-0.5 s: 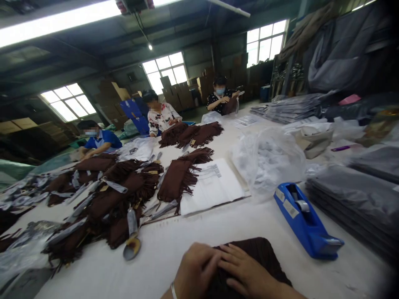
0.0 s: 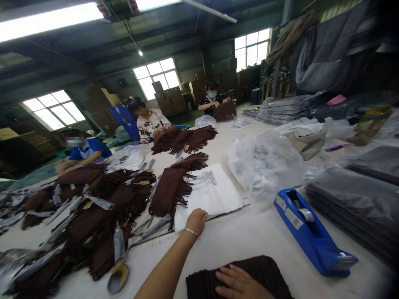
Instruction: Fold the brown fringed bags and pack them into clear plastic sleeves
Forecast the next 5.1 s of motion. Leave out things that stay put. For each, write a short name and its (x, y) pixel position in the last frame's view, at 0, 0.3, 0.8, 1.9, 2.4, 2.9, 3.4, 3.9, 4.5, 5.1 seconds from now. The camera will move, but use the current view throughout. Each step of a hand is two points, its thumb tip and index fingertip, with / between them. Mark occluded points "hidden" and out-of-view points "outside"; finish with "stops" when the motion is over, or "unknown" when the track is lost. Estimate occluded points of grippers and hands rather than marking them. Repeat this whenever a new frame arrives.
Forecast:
brown fringed bag: (237, 284) (236, 284) hidden outside stops
clear plastic sleeve: (209, 195) (209, 194) (211, 195) (222, 215) (211, 208) (228, 217) (233, 225) (224, 237) (232, 275) (233, 284)
left hand: (208, 214)/(208, 219) (195, 226)/(198, 219) (195, 216)/(193, 219) (197, 222)/(196, 227) (193, 240)/(201, 230) (187, 257)/(188, 241) (205, 242)/(207, 243) (185, 282)/(193, 284) outside outside

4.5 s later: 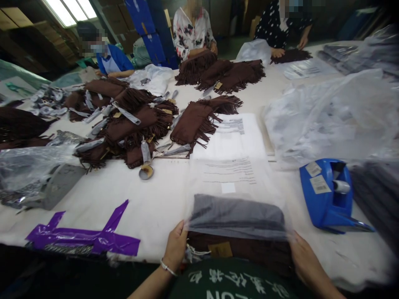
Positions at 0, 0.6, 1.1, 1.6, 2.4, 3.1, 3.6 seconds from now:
brown fringed bag: (238, 228) (238, 228) (235, 251) (239, 260) (252, 199) (248, 212) (233, 207)
clear plastic sleeve: (234, 198) (233, 203) (231, 213) (233, 230) (231, 189) (223, 215) (224, 213)
left hand: (190, 225)/(195, 218) (189, 231)/(192, 236) (179, 240)/(188, 249) (177, 271)/(184, 268) (162, 207)/(169, 214) (270, 244)/(269, 237) (263, 220)/(264, 206)
right hand: (284, 232)/(274, 222) (285, 235)/(274, 228) (290, 256)/(276, 242) (304, 279)/(296, 270) (316, 220)/(302, 227) (282, 252)/(271, 234) (285, 267)/(275, 243)

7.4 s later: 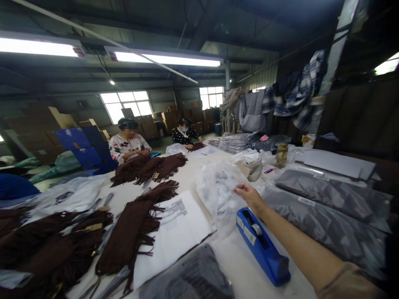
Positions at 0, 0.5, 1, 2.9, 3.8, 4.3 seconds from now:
brown fringed bag: (186, 278) (186, 278) hidden outside outside outside
right hand: (236, 189)/(236, 189) outside unknown

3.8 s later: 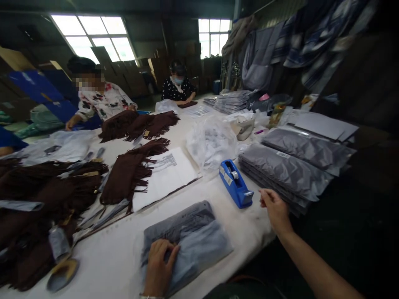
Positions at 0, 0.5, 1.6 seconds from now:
piece of clear tape: (256, 191) (254, 195) (176, 229)
right hand: (259, 193)/(253, 193) (255, 199)/(254, 201) (192, 242)/(173, 228)

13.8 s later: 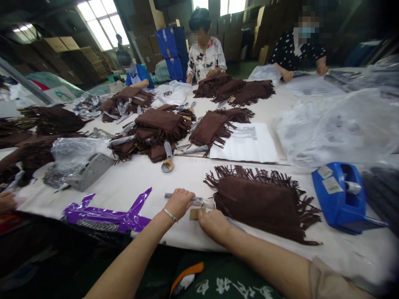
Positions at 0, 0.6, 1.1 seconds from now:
left hand: (192, 202)/(195, 199) (230, 233)/(232, 237) (239, 235)/(241, 256)
right hand: (203, 216)/(200, 217) (253, 211)/(248, 209) (249, 233)/(242, 210)

